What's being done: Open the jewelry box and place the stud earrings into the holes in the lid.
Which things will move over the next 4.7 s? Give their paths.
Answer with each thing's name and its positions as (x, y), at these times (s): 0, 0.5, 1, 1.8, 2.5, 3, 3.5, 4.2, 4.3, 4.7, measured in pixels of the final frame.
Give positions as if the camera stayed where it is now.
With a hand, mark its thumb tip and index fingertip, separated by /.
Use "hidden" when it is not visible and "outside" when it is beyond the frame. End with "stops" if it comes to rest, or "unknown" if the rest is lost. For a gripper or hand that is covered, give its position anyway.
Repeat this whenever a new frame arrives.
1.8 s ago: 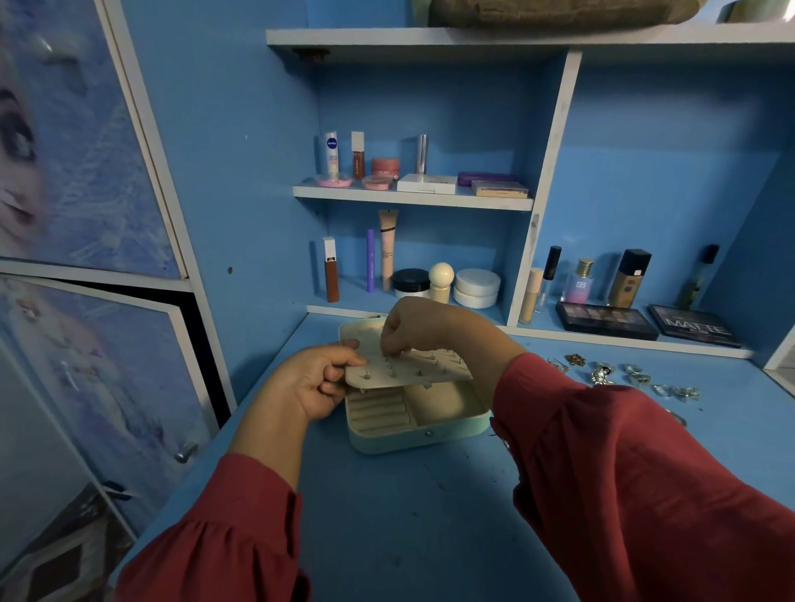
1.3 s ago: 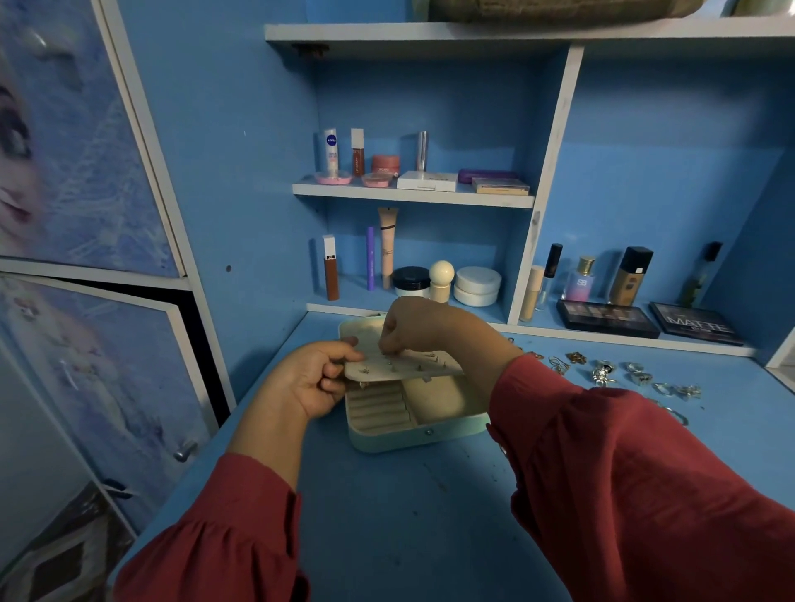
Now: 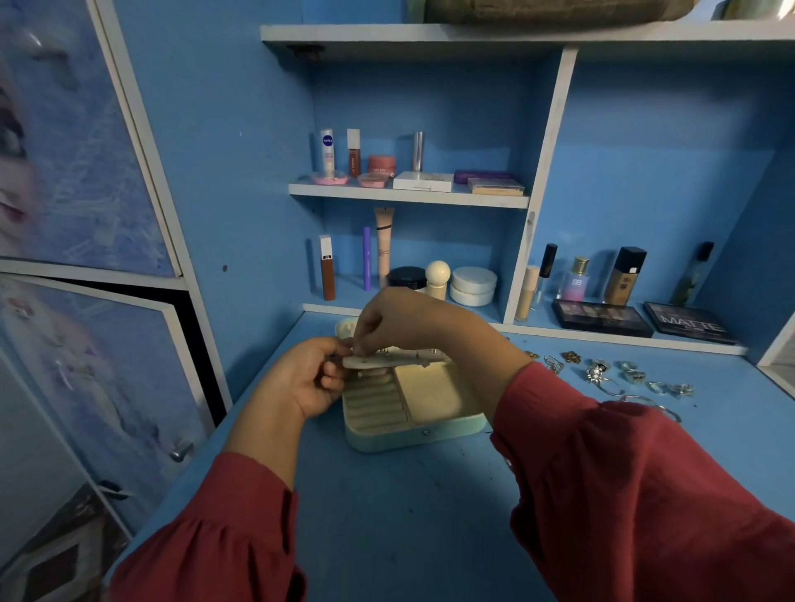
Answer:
left hand: (348, 355)/(353, 346) (348, 357)/(359, 346) (350, 355)/(362, 347) (353, 359)/(350, 353) (353, 359)/(348, 355) (350, 356)/(345, 352) (352, 365)/(338, 346) stops
right hand: (355, 345)/(354, 344) (356, 347)/(359, 349) (355, 340)/(371, 353) (362, 340)/(365, 347) (360, 349)/(365, 354) (357, 348)/(367, 354) (355, 353)/(363, 353) stops

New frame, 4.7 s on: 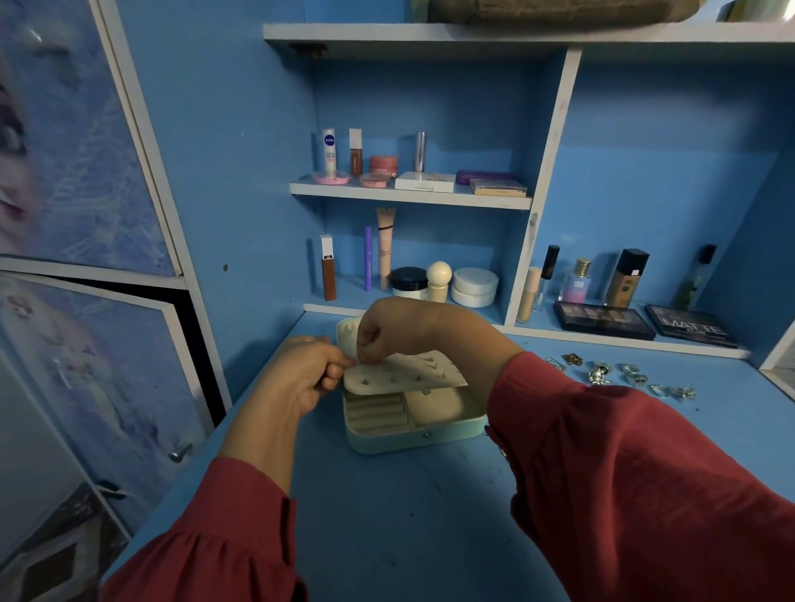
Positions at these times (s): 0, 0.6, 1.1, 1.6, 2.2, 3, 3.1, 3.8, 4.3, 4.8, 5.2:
mint green jewelry box with hinged earring panel: (409, 395) (408, 395) (410, 387) (416, 380) (431, 388) stops
left hand: (350, 368)/(336, 346) (347, 367)/(335, 349) (335, 350)/(351, 346) (353, 340)/(358, 338) (373, 347)/(371, 348) (381, 345)/(380, 339) (381, 345)/(381, 338) (370, 326)/(367, 322) (372, 317)/(374, 313) (370, 319)/(374, 312) (374, 316)/(375, 306)
right hand: (361, 351)/(359, 352) (358, 352)/(357, 351) (492, 349)/(478, 352) (478, 387)/(479, 386) (463, 353)/(463, 352) (460, 352)/(469, 365) (461, 353)/(471, 367) (465, 329)/(465, 327) (466, 328)/(467, 324) (466, 329)/(465, 325) (474, 312)/(466, 309)

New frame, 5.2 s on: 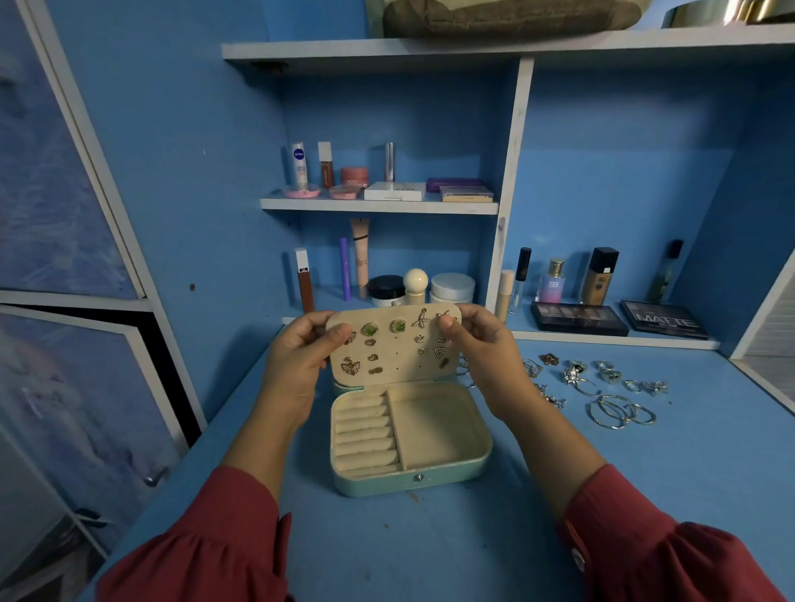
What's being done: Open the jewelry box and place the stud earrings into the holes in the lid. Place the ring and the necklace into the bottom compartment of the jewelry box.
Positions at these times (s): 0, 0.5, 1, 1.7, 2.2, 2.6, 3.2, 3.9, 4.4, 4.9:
large silver hoop earring: (462, 364) (462, 364) (462, 364) (462, 364) (462, 364) (462, 364) (466, 365) (471, 350) (421, 389) (412, 417)
large silver hoop earring: hidden hidden hidden hidden (478, 378) (478, 378) (478, 378) (478, 378) (480, 358) (458, 376)
left hand: (346, 327)/(346, 318) (344, 328)/(346, 321) (340, 330)/(343, 317) (335, 356)/(339, 347) (331, 349)/(334, 338) (445, 331)/(445, 330) (453, 345)/(448, 336) (453, 334)/(452, 335) (419, 373)/(416, 372) (409, 386)/(409, 389)
right hand: (445, 319)/(438, 316) (443, 321)/(438, 317) (443, 330)/(438, 316) (452, 362)/(456, 373) (513, 351)/(504, 356) (475, 369)/(491, 374) (499, 362)/(509, 365) (496, 356)/(515, 360) (492, 355)/(498, 368) (460, 365)/(467, 367)

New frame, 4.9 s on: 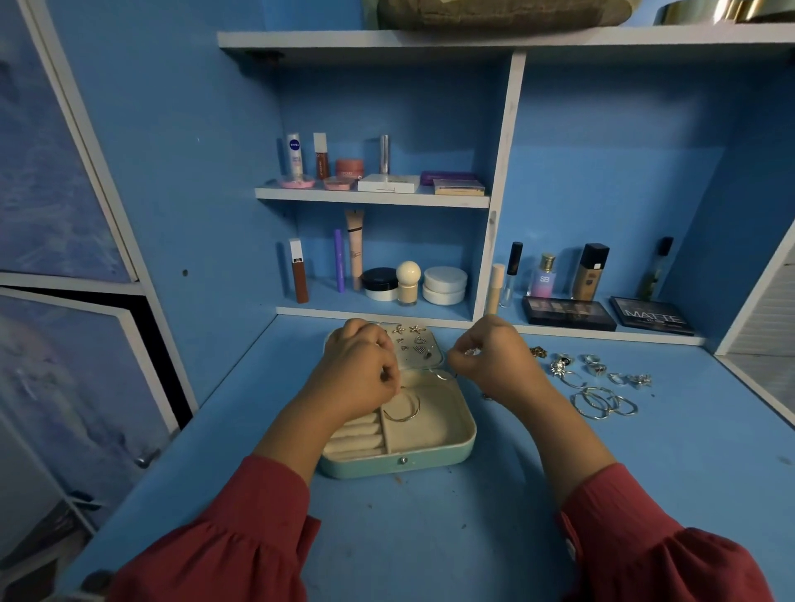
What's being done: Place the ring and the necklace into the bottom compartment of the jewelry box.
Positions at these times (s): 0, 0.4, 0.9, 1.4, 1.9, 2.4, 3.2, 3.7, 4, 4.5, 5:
large silver hoop earring: (445, 365) (430, 398) stops
medium silver hoop earring: (590, 405) (590, 405) (590, 405) (590, 405) (590, 405) (590, 405) hidden hidden hidden (405, 381) (402, 422)
medium silver hoop earring: (600, 398) (600, 398) (600, 398) (600, 398) (600, 398) (600, 398) (599, 403) (596, 399) (590, 374) (555, 359) (443, 391)
left hand: (397, 375)/(398, 378) (395, 382)/(403, 373) (396, 385)/(402, 372) (398, 385)/(402, 372) (404, 372)/(405, 359) (493, 350)/(496, 345) (582, 384)/(564, 383) (572, 381)/(557, 386) (550, 360)/(540, 369) (393, 365)/(392, 372) (399, 401)/(398, 401)
right hand: (448, 355)/(455, 357) (432, 380)/(434, 375) (433, 379)/(433, 374) (426, 376)/(429, 361) (431, 368)/(435, 356) (556, 340)/(559, 345) (603, 391)/(603, 390) (606, 384)/(603, 387) (620, 365)/(608, 372) (563, 344)/(565, 356) (456, 371)/(467, 376)

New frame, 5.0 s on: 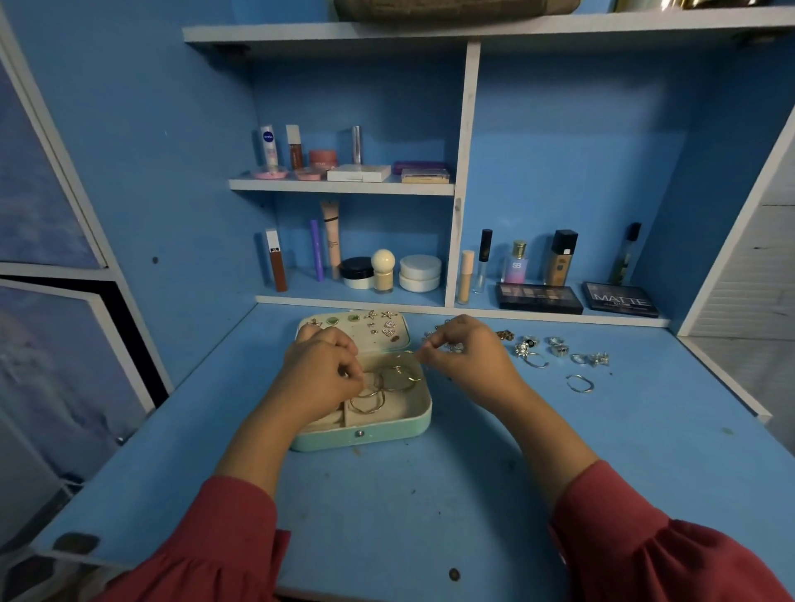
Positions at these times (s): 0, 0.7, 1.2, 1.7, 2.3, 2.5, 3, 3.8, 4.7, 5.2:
medium silver hoop earring: (402, 370) (399, 397) stops
small silver hoop earring: (535, 360) (535, 360) (535, 360) (535, 360) (538, 375) (538, 386) (537, 395) (394, 361) (364, 415) (364, 417)
small silver hoop earring: (580, 384) (580, 384) (580, 384) (583, 382) (587, 380) (584, 382) (573, 379) (516, 357) (403, 399) (400, 406)
left hand: (364, 381)/(362, 381) (360, 381)/(361, 386) (370, 372)/(368, 376) (482, 347)/(487, 332) (547, 366)/(545, 365) (541, 368)/(533, 375) (521, 372)/(513, 384) (391, 348)/(389, 358) (366, 389)/(368, 393) (308, 328)/(316, 315)
right hand: (417, 351)/(425, 355) (405, 371)/(402, 369) (419, 354)/(420, 350) (568, 352)/(572, 359) (575, 385)/(577, 377) (575, 384)/(577, 376) (570, 368)/(583, 378) (521, 345)/(534, 364) (403, 376)/(409, 383) (399, 396)/(405, 395)

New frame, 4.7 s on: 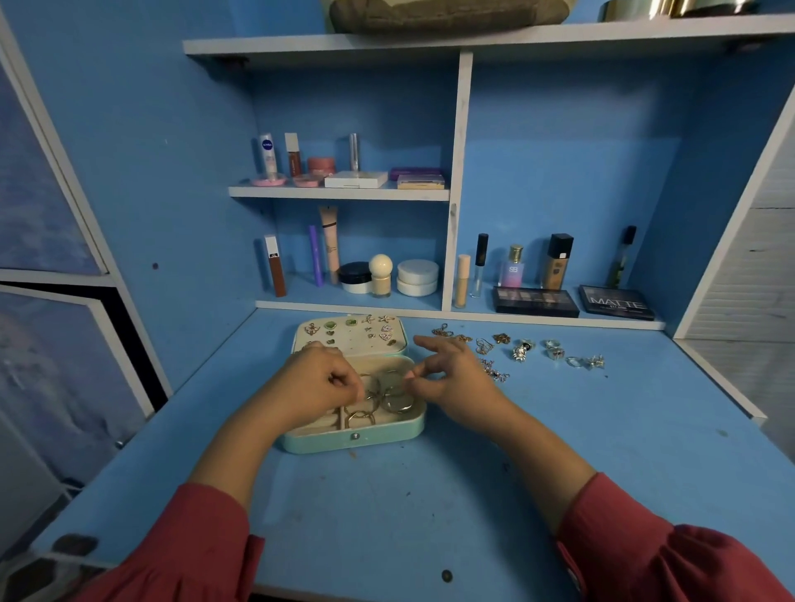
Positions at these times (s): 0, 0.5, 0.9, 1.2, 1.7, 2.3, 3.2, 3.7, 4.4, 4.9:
left hand: (362, 392)/(364, 396) (306, 332)/(313, 320) (295, 329)/(297, 323) (298, 328)/(305, 329) (296, 327)/(300, 323) (291, 319)/(294, 306) (289, 298)/(306, 310) (284, 318)/(286, 307) (283, 328)/(287, 340) (299, 358)/(295, 355)
right hand: (399, 379)/(404, 385) (395, 399)/(401, 398) (395, 388)/(396, 383) (419, 355)/(407, 339) (450, 370)/(439, 364) (431, 345)/(420, 335) (411, 340)/(407, 330) (410, 343)/(404, 347) (420, 325)/(406, 341) (411, 357)/(408, 355)

